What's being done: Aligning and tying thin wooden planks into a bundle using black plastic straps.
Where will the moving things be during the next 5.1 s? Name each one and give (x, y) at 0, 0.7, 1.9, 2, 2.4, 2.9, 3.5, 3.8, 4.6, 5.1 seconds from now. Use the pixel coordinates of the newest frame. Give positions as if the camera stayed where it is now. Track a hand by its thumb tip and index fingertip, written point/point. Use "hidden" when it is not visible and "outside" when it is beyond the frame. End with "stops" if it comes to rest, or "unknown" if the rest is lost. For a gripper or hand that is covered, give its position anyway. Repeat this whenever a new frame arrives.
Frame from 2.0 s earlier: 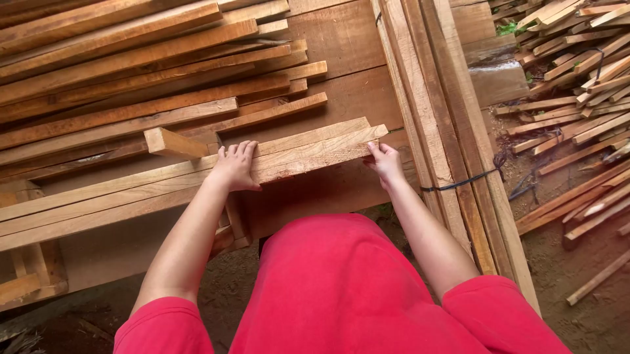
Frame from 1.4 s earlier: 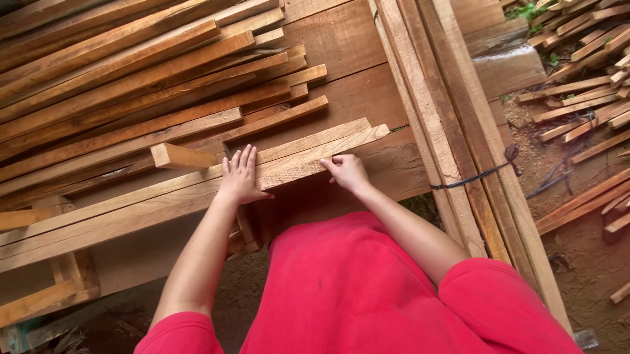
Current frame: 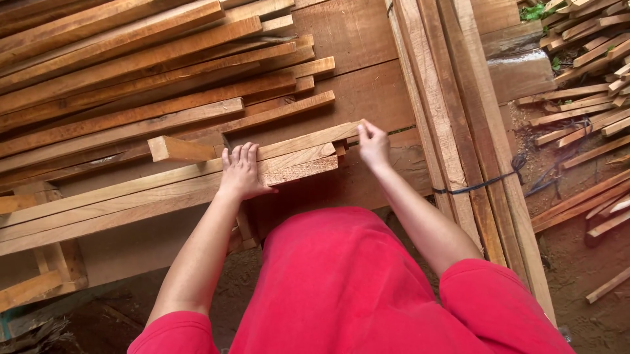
bundle of thin wooden planks: (172, 189) (177, 190) (178, 186) (180, 184) (177, 185) (179, 183) (177, 184) (178, 184) (181, 185) (184, 184)
left hand: (274, 193)/(255, 145) (275, 192)/(256, 148) (275, 191)/(257, 145) (274, 190)/(257, 145) (273, 190)/(255, 145) (282, 187)/(262, 138) (287, 189)/(267, 139) (287, 188)/(269, 139) stops
right hand: (360, 126)/(360, 120) (367, 112)/(361, 116) (354, 141)/(346, 149) (352, 149)/(343, 150) (343, 161)/(345, 150) (354, 159)/(358, 142) (347, 139)/(343, 147) (356, 140)/(351, 140) (348, 129)/(351, 133) (346, 132)/(349, 133)

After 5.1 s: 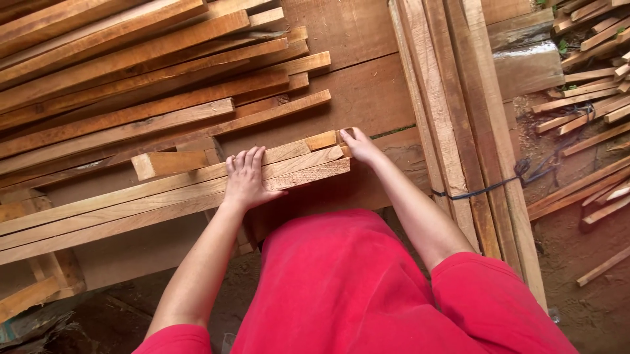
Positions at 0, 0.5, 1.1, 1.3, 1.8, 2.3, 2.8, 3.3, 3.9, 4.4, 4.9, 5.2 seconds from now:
left hand: (283, 194)/(263, 146) (285, 194)/(263, 146) (284, 196)/(266, 146) (285, 195)/(267, 145) (283, 193)/(266, 144) (285, 194)/(267, 145) (284, 197)/(267, 147) (289, 194)/(274, 146) stops
right hand: (340, 132)/(343, 132) (327, 134)/(327, 130) (340, 126)/(335, 128) (340, 126)/(336, 126) (352, 160)/(342, 142) (356, 144)/(354, 128) (335, 130)/(335, 128) (346, 122)/(341, 121) (375, 147)/(373, 149) (318, 188)/(320, 183) (312, 185)/(318, 188) (326, 185)/(333, 184)

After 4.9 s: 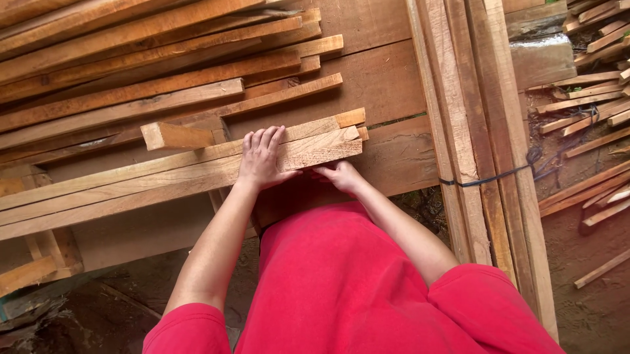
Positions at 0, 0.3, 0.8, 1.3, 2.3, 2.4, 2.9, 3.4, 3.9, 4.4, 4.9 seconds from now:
left hand: (295, 173)/(283, 126) (297, 173)/(285, 127) (307, 186)/(297, 171) (304, 173)/(290, 125) (306, 171)/(291, 126) (306, 171)/(291, 125) (305, 172)/(290, 127) (307, 170)/(292, 124) (308, 168)/(291, 122) (310, 171)/(296, 122) (304, 176)/(296, 125)
right hand: (317, 172)/(322, 176) (331, 172)/(337, 173) (373, 130)/(364, 131) (341, 171)/(342, 164) (335, 163)/(336, 153) (329, 168)/(335, 152) (344, 165)/(367, 144) (348, 162)/(360, 132) (366, 149)/(373, 133) (369, 119)/(364, 123) (360, 140)/(360, 134)

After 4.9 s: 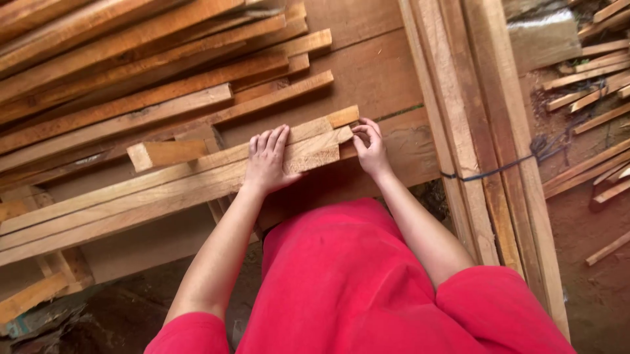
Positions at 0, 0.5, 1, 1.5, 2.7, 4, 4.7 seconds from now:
left hand: (299, 179)/(287, 128) (304, 177)/(290, 128) (302, 176)/(292, 128) (321, 167)/(311, 128) (334, 173)/(328, 116) (325, 175)/(319, 122) (324, 174)/(319, 120)
right hand: (354, 137)/(354, 131) (340, 148)/(342, 127) (341, 146)/(339, 128) (347, 143)/(342, 128) (356, 139)/(354, 125) (336, 105)/(339, 109) (348, 159)/(362, 132)

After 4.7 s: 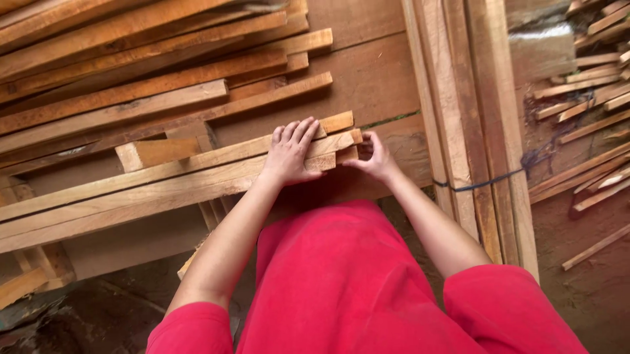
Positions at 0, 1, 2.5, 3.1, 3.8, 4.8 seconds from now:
left hand: (318, 177)/(316, 122) (324, 177)/(314, 122) (305, 177)/(300, 126) (305, 178)/(300, 127) (310, 170)/(292, 126) (310, 169)/(291, 126)
right hand: (343, 163)/(359, 135) (372, 106)/(353, 115) (351, 145)/(352, 129) (336, 141)/(347, 120) (348, 161)/(349, 143) (312, 135)/(313, 124)

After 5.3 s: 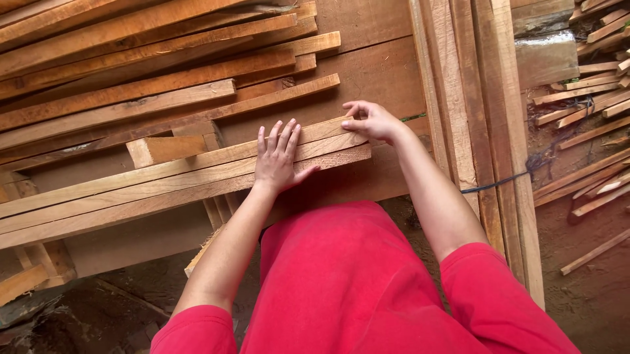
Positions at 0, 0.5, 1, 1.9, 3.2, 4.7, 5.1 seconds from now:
bundle of thin wooden planks: (177, 181) (177, 181) (178, 182) (176, 184) (138, 185) (111, 191) (103, 195)
left hand: (317, 168)/(298, 125) (316, 168)/(300, 127) (316, 178)/(304, 126) (317, 178)/(304, 125) (178, 203)/(140, 154) (106, 212)/(80, 175) (115, 217)/(81, 177)
right hand: (343, 129)/(345, 122) (355, 116)/(355, 106) (347, 110)/(339, 106) (365, 106)/(351, 111) (311, 168)/(315, 115) (161, 211)/(138, 165) (143, 219)/(122, 167)

